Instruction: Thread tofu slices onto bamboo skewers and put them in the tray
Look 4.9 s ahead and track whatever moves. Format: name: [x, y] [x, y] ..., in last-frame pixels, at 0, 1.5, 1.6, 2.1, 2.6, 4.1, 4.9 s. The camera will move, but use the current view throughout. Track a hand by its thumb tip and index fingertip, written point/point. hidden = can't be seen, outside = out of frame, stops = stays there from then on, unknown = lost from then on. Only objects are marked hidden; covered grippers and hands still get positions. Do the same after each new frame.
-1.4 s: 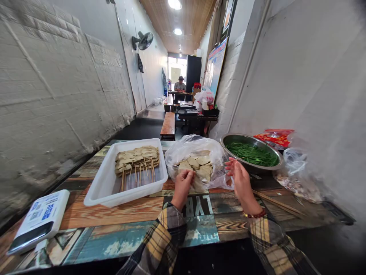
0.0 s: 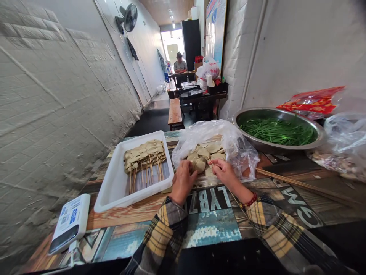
bamboo skewer: [228, 190] [223, 188] [222, 189] [220, 189] [219, 186] [220, 189] [219, 190]
beige tofu slice: [199, 165] [195, 164] [194, 164] [193, 161] [192, 162] [193, 162] [195, 164]
left hand: [194, 171]/[192, 168] [193, 163]/[189, 161] [194, 164]/[190, 159] [195, 165]/[192, 161] [195, 165]/[192, 161] [195, 165]/[192, 160] [197, 167]/[194, 160]
right hand: [212, 167]/[208, 165] [210, 170]/[204, 169] [209, 172]/[203, 170] [206, 177]/[197, 171] stops

